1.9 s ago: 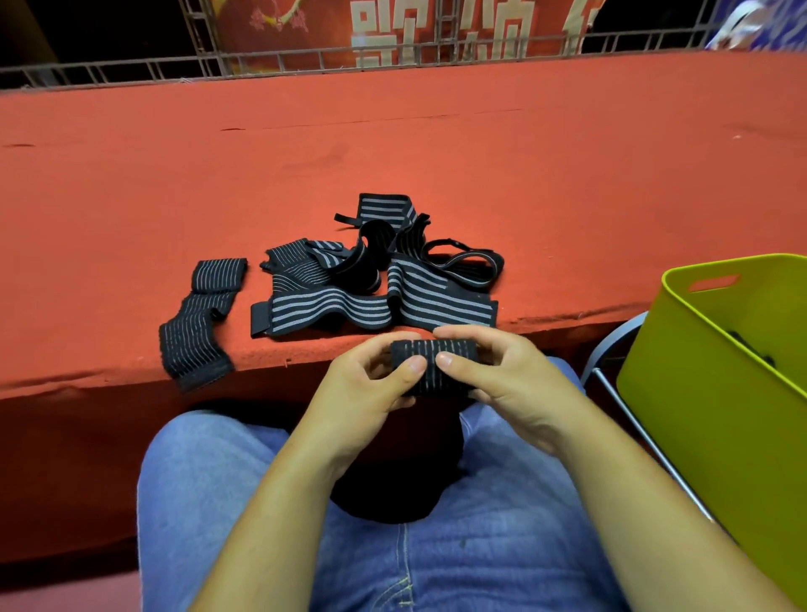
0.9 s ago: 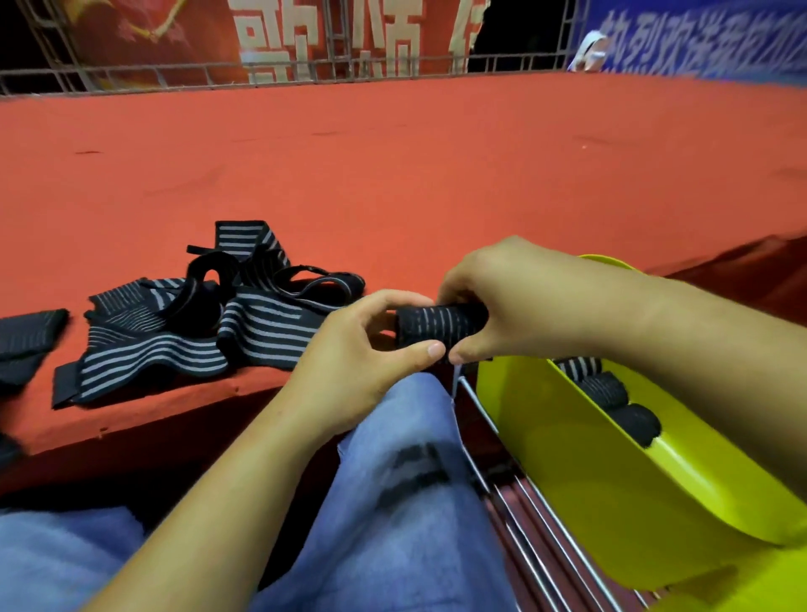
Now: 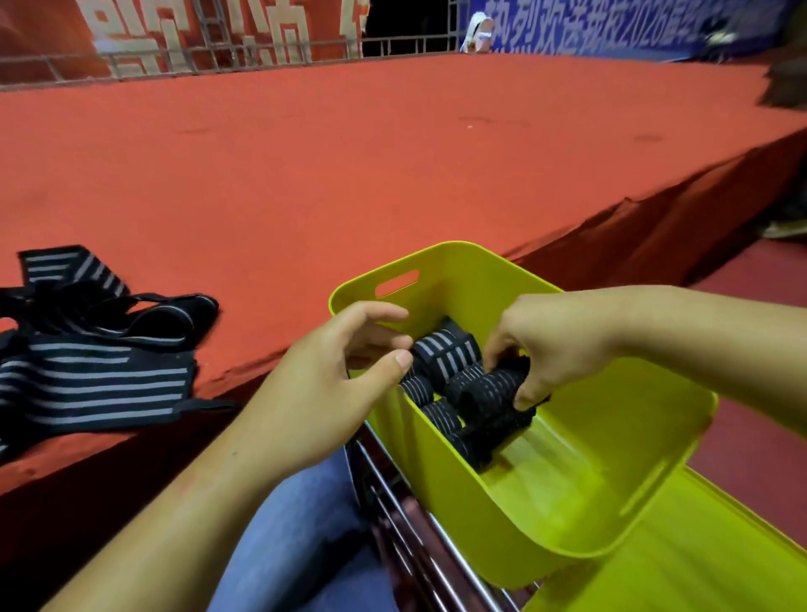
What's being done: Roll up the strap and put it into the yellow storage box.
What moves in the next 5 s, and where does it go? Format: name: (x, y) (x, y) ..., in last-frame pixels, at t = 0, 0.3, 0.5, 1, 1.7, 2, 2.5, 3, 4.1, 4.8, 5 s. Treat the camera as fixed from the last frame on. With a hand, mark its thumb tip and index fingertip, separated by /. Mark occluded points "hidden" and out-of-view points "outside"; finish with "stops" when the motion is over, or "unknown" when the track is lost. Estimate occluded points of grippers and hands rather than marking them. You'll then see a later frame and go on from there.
rolled black pinstriped strap: (492, 392) (541, 438) (540, 445) (528, 453) (520, 448) (523, 449) (521, 441) (521, 441) hidden hidden hidden
left hand: (404, 354)/(410, 320) (407, 354)/(418, 331) (410, 354)/(421, 334) (416, 356)/(423, 336) (413, 359)/(423, 339) (410, 362)/(424, 343) (354, 344)/(371, 323) (55, 381)/(74, 362) outside outside outside
right hand: (515, 407)/(487, 380) (560, 440)/(523, 416) (560, 446)/(524, 421) (546, 455)/(514, 425) (547, 458)/(518, 408) (548, 452)/(519, 406) (455, 338)/(477, 322) (202, 323)/(231, 317) outside outside outside

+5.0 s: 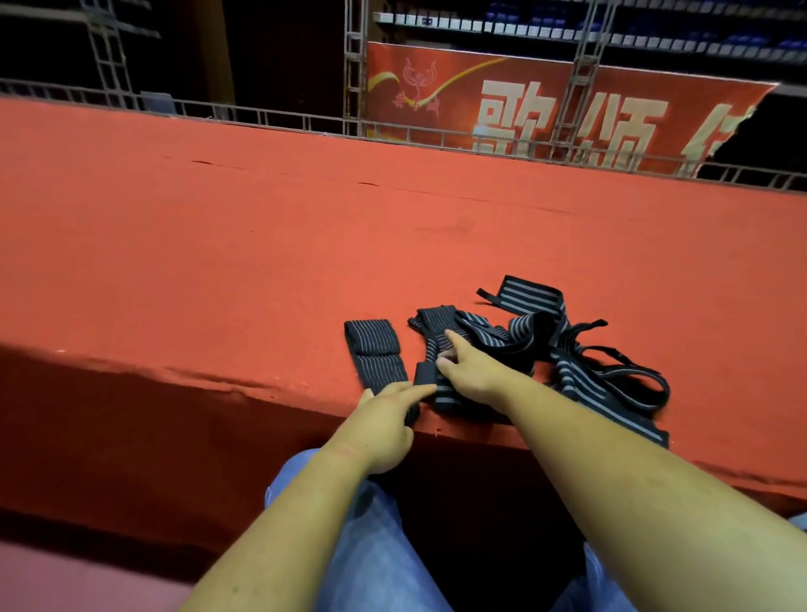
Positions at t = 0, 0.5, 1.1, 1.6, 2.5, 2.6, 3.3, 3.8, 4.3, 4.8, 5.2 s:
black pinstriped elastic strap: (378, 360) (388, 361) (392, 363) (400, 362) (398, 363) (390, 364) (401, 357) (418, 379) (504, 363) (564, 365) (555, 383)
long black pinstriped strap: (439, 331) (442, 333) (464, 326) (465, 319) (481, 260) (493, 246) (459, 371) (458, 376) (508, 427) (588, 460) (628, 470)
left hand: (395, 429)/(432, 384) (414, 432)/(460, 405) (447, 425)/(470, 352) (480, 400)/(484, 367) (440, 391)/(446, 377) (437, 393)/(444, 380) (431, 377)/(435, 380) (414, 317)/(416, 302) (505, 317)/(512, 303) (528, 412)/(533, 401) (455, 408)/(454, 415)
right hand: (439, 360)/(449, 331) (424, 368)/(446, 364) (478, 325)/(476, 318) (468, 334)/(457, 330) (548, 221)/(530, 223) (578, 195)/(553, 197) (459, 422)/(465, 405) (456, 427)/(476, 437) (530, 365)/(531, 351) (668, 337)/(604, 336) (727, 358)/(659, 354)

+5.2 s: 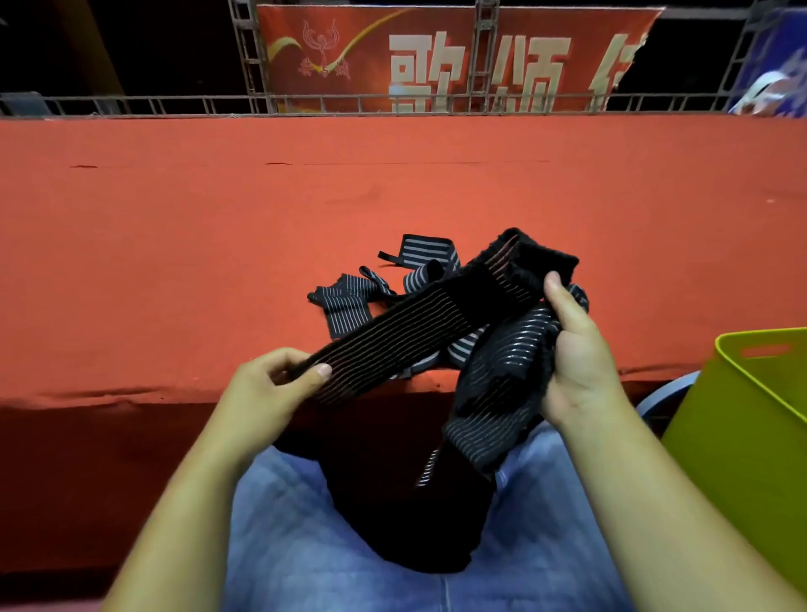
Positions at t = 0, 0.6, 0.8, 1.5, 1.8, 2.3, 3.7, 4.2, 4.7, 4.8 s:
black pinstriped elastic strap: (410, 328) (336, 362) (403, 358) (437, 368) (435, 370) (444, 377) (309, 299) (284, 314) (247, 334) (272, 370)
long black pinstriped strap: (502, 391) (491, 414) (466, 409) (484, 407) (479, 409) (478, 416) (425, 378) (428, 408) (403, 390) (407, 391)
left hand: (326, 370)/(325, 377) (284, 262)/(296, 225) (417, 315)/(419, 290) (430, 336)/(428, 345) (419, 331)/(420, 342) (424, 334)/(427, 347) (272, 226)/(272, 200) unknown
right hand: (538, 275)/(502, 283) (532, 313)/(504, 325) (515, 313)/(482, 327) (502, 332)/(473, 327) (498, 343)/(468, 340) (491, 347)/(455, 352) (449, 378)/(455, 381) (440, 366)/(446, 377) (405, 354)/(396, 362) (412, 357)/(406, 365)

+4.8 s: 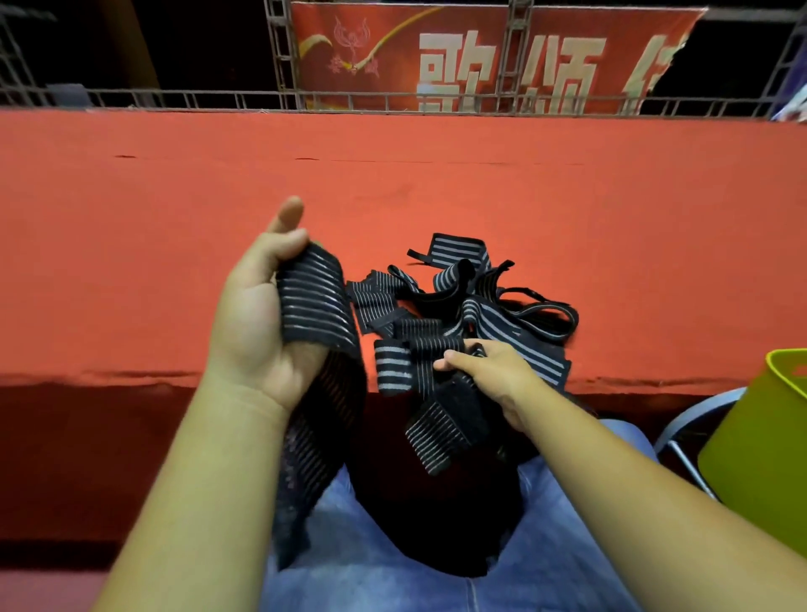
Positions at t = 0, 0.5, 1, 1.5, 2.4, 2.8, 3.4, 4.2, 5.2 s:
black pinstriped elastic strap: (322, 360) (360, 346) (387, 363) (456, 363) (517, 372) (543, 376) (509, 369) (521, 377) (499, 396)
long black pinstriped strap: (441, 389) (446, 374) (451, 364) (474, 335) stops
left hand: (314, 236)/(310, 204) (358, 277)/(361, 247) (399, 309)/(418, 271) (444, 335)/(450, 309) unknown
right hand: (445, 356)/(439, 363) (472, 359)/(476, 347) (464, 329)/(455, 322) (484, 349)/(490, 365) unknown

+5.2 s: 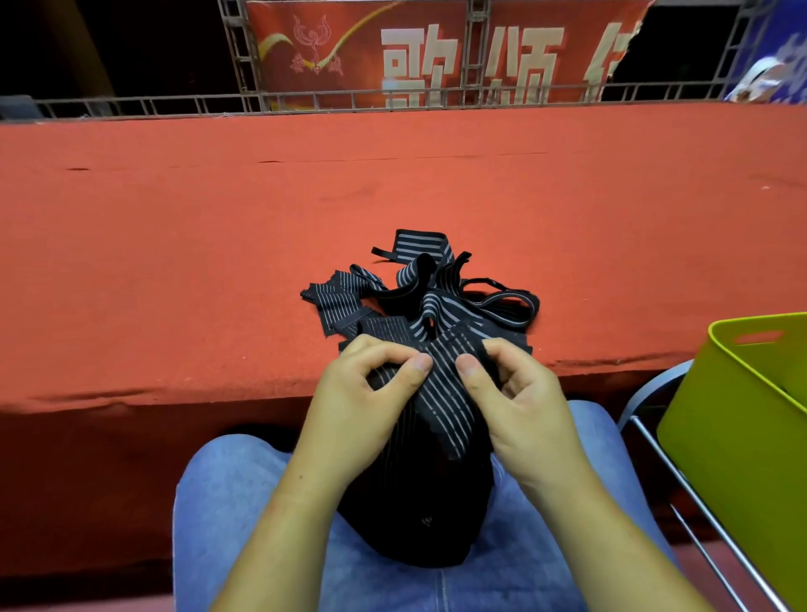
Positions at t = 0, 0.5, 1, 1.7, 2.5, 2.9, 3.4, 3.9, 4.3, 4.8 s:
black pinstriped elastic strap: (446, 389) (449, 396) (439, 384) (445, 385) (443, 385) (447, 398) (444, 411) (436, 404) stops
left hand: (425, 360)/(429, 366) (385, 340)/(406, 339) (409, 365)/(422, 331) (407, 359)/(437, 333) (421, 369)/(431, 347) (422, 373)/(437, 358) (420, 407)/(430, 385) (417, 399)/(410, 359) (411, 400)/(419, 375) (407, 406)/(423, 383)
right hand: (458, 358)/(450, 360) (468, 362)/(452, 359) (466, 351)/(442, 355) (463, 351)/(457, 347) (467, 356)/(463, 351) (461, 380)/(451, 367) (461, 395)/(450, 373) (460, 394)/(449, 382) (461, 395)/(448, 371) (457, 386)/(443, 376)

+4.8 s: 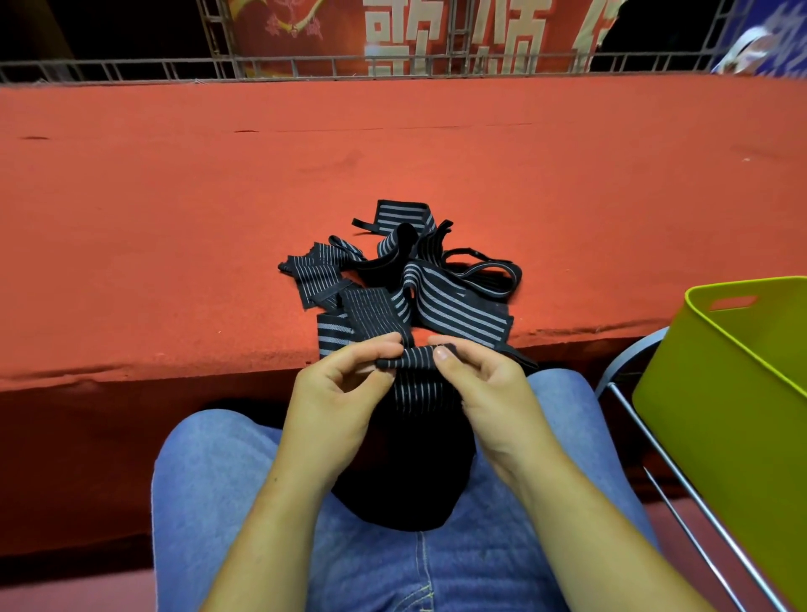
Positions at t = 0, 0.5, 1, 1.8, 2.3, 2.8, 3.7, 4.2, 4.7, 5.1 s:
black pinstriped elastic strap: (415, 368) (420, 359) (417, 362) (425, 367) (429, 358) (419, 353) (435, 359) (421, 359) (432, 366) (431, 363)
left hand: (387, 375)/(402, 351) (394, 365)/(395, 332) (390, 360)/(391, 319) (401, 375)/(416, 338) (401, 360)/(405, 336) (398, 366)/(402, 333) (410, 373)/(404, 333) (399, 372)/(400, 330) (401, 383)/(407, 338) (409, 371)/(410, 336)
right hand: (437, 354)/(423, 344) (441, 356)/(433, 326) (435, 342)/(414, 340) (438, 344)/(415, 341) (440, 356)/(437, 314) (436, 357)/(418, 345) (442, 351)/(435, 334) (432, 348)/(415, 339) (434, 351)/(426, 346) (432, 366)/(429, 324)

